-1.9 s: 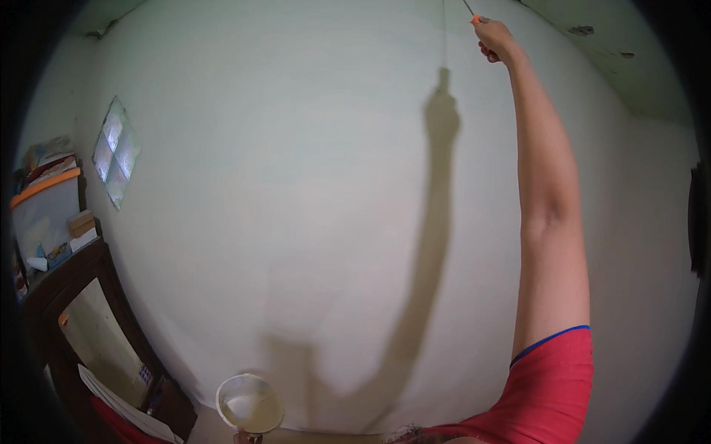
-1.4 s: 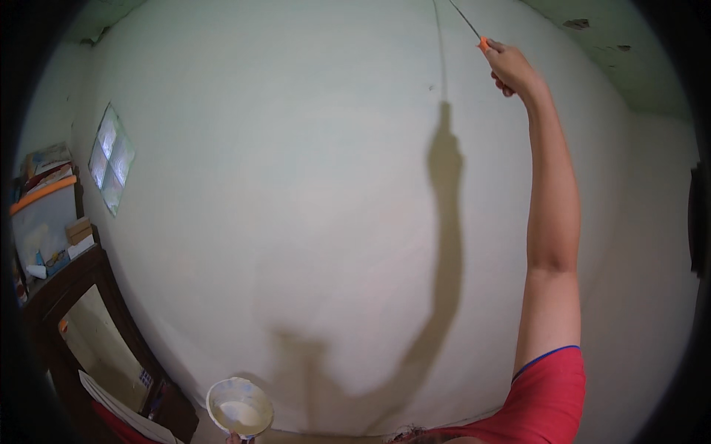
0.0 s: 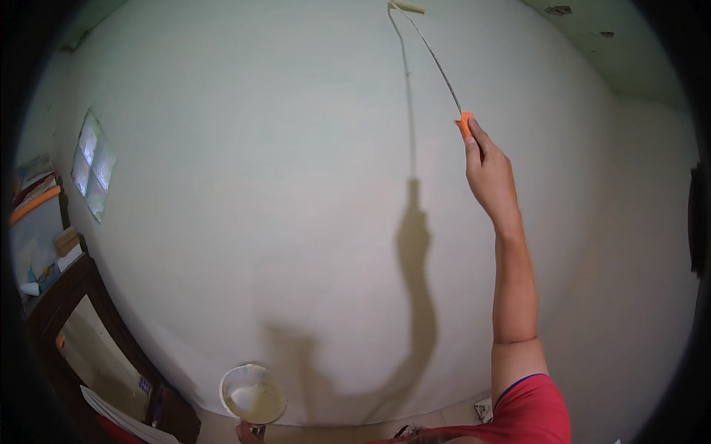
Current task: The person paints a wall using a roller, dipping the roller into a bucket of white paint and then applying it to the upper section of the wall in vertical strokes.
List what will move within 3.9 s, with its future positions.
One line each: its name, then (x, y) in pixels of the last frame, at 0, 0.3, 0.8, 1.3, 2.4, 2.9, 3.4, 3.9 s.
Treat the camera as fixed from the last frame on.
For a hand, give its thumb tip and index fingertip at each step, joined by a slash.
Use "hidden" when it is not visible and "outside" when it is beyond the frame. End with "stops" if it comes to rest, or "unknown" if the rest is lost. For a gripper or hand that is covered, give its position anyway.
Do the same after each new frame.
long paint roller with orange handle: (438, 63) (455, 79) (446, 14) (445, 26) outside (416, 74) (353, 91) outside
small white paint bucket: (252, 394) (265, 395) (259, 402) (250, 407) (249, 416) (249, 419) (254, 421) (244, 426)
left hand: (245, 420)/(246, 418) (254, 419)/(256, 418) (253, 428)/(253, 424) (244, 433)/(244, 430) (242, 441)/(245, 440) (240, 443)/(244, 442) outside/(250, 443) outside
right hand: (476, 140)/(473, 123) (487, 159)/(486, 145) (465, 50)/(465, 49) (467, 70)/(467, 69) (429, 13)/(425, 11) (438, 171)/(438, 151) (373, 188)/(379, 157) (351, 32)/(349, 21)

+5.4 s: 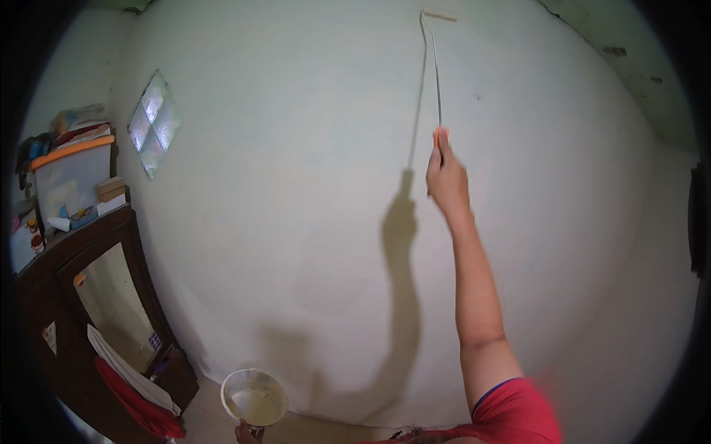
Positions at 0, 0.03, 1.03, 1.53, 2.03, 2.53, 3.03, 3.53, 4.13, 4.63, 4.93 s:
long paint roller with orange handle: (437, 75) (436, 86) (394, 4) (395, 86) (366, 32) (362, 52) (396, 165) (403, 215) (392, 183) (373, 196) (369, 132)
small white paint bucket: (254, 397) (253, 399) (242, 404) (244, 404) (246, 411) (235, 417) (253, 405) (267, 398) (264, 404) stops
left hand: (244, 419)/(246, 420) (243, 419)/(246, 420) (233, 430)/(235, 424) (233, 428)/(236, 423) (238, 435)/(242, 430) (227, 443)/(231, 437) (238, 428)/(242, 423) (247, 421)/(254, 416) (246, 427)/(250, 423) (239, 430)/(243, 425) (241, 430)/(245, 426)
right hand: (438, 153)/(441, 134) (437, 163)/(440, 143) (400, 54)/(401, 42) (401, 173)/(403, 150) (370, 95)/(380, 79) (365, 117)/(375, 99) (396, 275)/(398, 265) (403, 299)/(393, 305) (386, 263)/(373, 268) (373, 275)/(361, 283) (370, 207)/(355, 221)

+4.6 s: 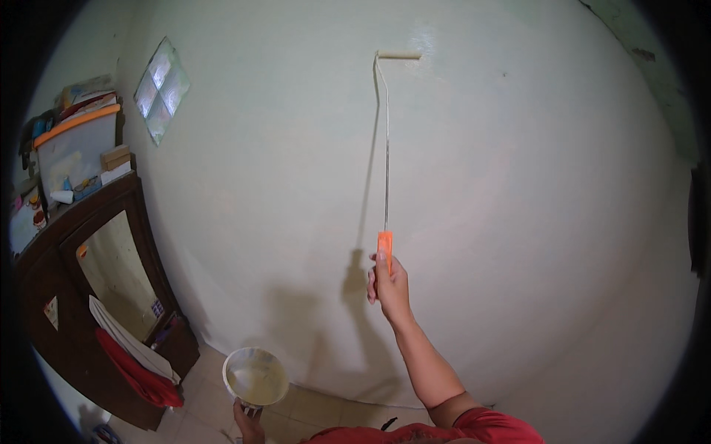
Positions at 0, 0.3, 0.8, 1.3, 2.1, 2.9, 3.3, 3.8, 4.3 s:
long paint roller with orange handle: (388, 164) (388, 96) (394, 187) (436, 180) (448, 199) (341, 294) (329, 293) (318, 340) (323, 357)
small white paint bucket: (256, 377) (258, 379) (253, 383) (256, 378) (265, 375) (262, 378) (262, 380) (246, 388) (221, 382)
left hand: (234, 402)/(239, 397) (236, 402)/(241, 398) (233, 405)/(238, 399) (235, 398)/(240, 394) (244, 395)/(247, 392) (243, 399)/(250, 397) (246, 400)/(252, 399) (234, 410)/(238, 407) (215, 406)/(219, 405)
right hand: (382, 249)/(370, 257) (385, 175)/(368, 190) (378, 281)/(365, 284) (420, 267)/(403, 272) (431, 280)/(417, 288) (362, 377)/(367, 376) (361, 375)/(365, 374) (363, 396)/(368, 395) (372, 401)/(379, 401)

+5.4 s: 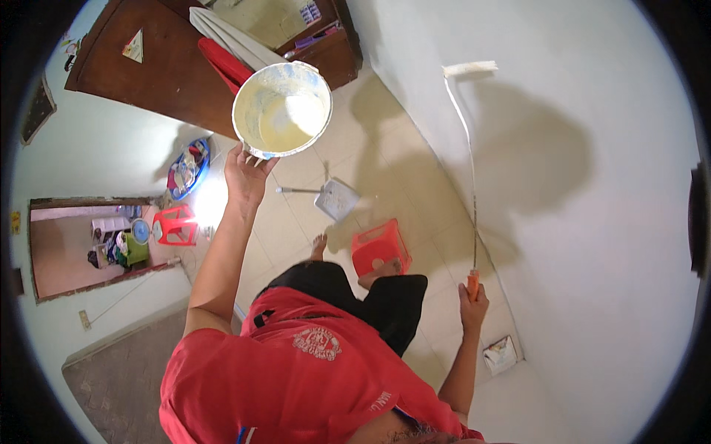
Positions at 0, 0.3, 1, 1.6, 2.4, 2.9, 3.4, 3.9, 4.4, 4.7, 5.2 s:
long paint roller with orange handle: (473, 186) (504, 185) (363, 70) (217, 118) (174, 151) (178, 138) (185, 122) (187, 112) (187, 104) (194, 95) (190, 86)
small white paint bucket: (282, 110) (275, 112) (215, 165) (206, 191) (204, 183) (217, 159) (222, 152) (224, 151) (218, 154) (213, 161) (203, 180)
left hand: (240, 142)/(256, 138) (237, 143)/(252, 135) (205, 187)/(212, 182) (200, 211)/(206, 206) (202, 194)/(206, 192) (217, 174)/(214, 170) (222, 168)/(215, 162) (222, 169)/(216, 161) (211, 167)/(214, 164) (208, 175)/(211, 173) (198, 194)/(203, 190)
right hand: (463, 286)/(470, 285) (478, 286)/(488, 277) (365, 191)/(375, 175) (259, 165)/(260, 158) (213, 166)/(220, 160) (218, 164)/(224, 160) (225, 163)/(231, 156) (225, 164)/(230, 157) (222, 164)/(227, 158) (227, 162)/(232, 155) (216, 157)/(221, 146)

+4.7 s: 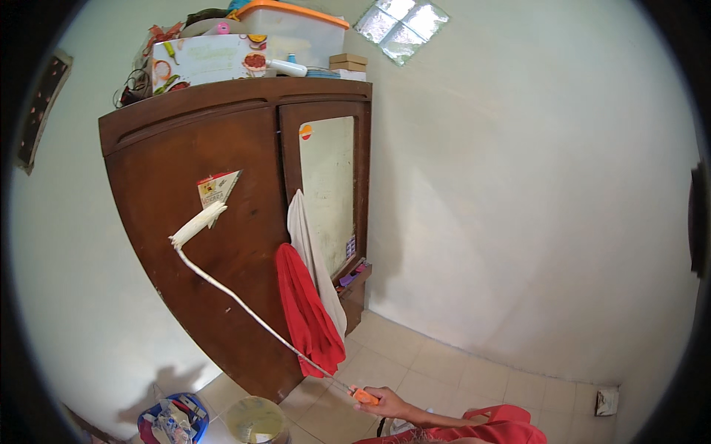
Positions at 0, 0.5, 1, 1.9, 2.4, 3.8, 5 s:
long paint roller with orange handle: (264, 324) (267, 307) (262, 310) (280, 290) (297, 316) (469, 383) (465, 374)
small white paint bucket: (258, 423) outside outside outside outside (271, 434) (275, 437)
left hand: (258, 442)/(257, 438) outside outside outside outside outside/(257, 438) (252, 442)/(259, 439)
right hand: (357, 407)/(356, 399) (345, 403)/(339, 391) (345, 403)/(338, 388) (335, 405)/(332, 388) (302, 434)/(307, 422) outside outside

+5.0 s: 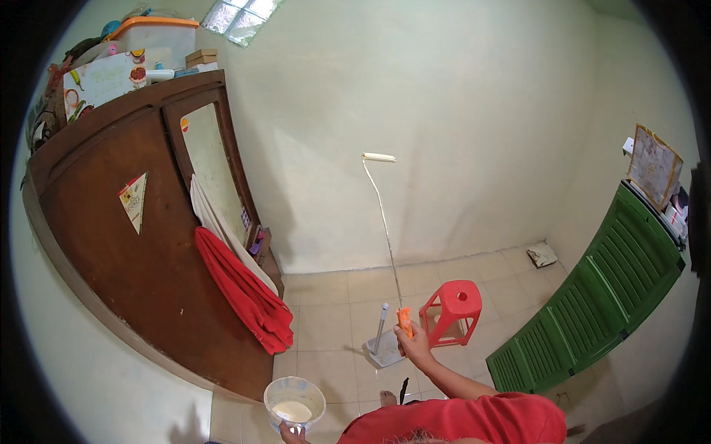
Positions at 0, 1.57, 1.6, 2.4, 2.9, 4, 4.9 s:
long paint roller with orange handle: (390, 246) (464, 253) (465, 252) (494, 256) (499, 245) (449, 96) (441, 31)
small white paint bucket: (294, 404) (299, 375) (299, 371) (313, 311) (321, 305) (307, 275) (312, 250)
left hand: (283, 422)/(285, 418) (280, 393)/(284, 394) (280, 388)/(285, 390) (291, 322)/(293, 323) (299, 317)/(304, 316) (296, 288)/(296, 291) (306, 267)/(306, 270)
right hand: (396, 329)/(398, 331) (459, 315)/(463, 313) (460, 314)/(463, 312) (481, 310)/(483, 309) (484, 301)/(487, 301) (458, 141)/(464, 135) (452, 57)/(452, 54)

